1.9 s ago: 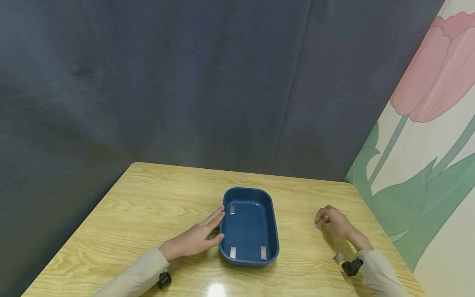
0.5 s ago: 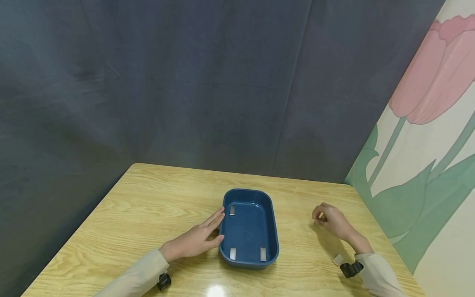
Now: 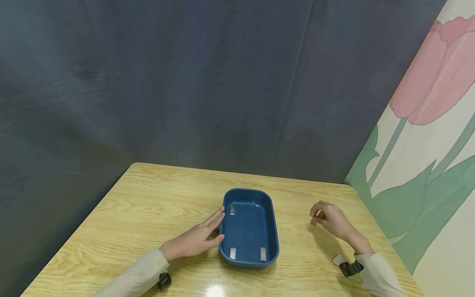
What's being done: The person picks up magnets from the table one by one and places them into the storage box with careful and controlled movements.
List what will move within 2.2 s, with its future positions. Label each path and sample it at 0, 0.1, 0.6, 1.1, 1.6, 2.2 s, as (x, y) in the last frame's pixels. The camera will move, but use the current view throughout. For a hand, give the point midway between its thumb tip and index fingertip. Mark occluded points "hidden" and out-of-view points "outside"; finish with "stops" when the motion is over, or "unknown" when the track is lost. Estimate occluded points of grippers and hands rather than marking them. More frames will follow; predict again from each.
small rectangular silver magnet: (313, 222) (312, 221) (309, 220) (302, 220) (291, 220) (278, 218)
right hand: (318, 218) (317, 218) (314, 217) (307, 217) (295, 217) (284, 214)

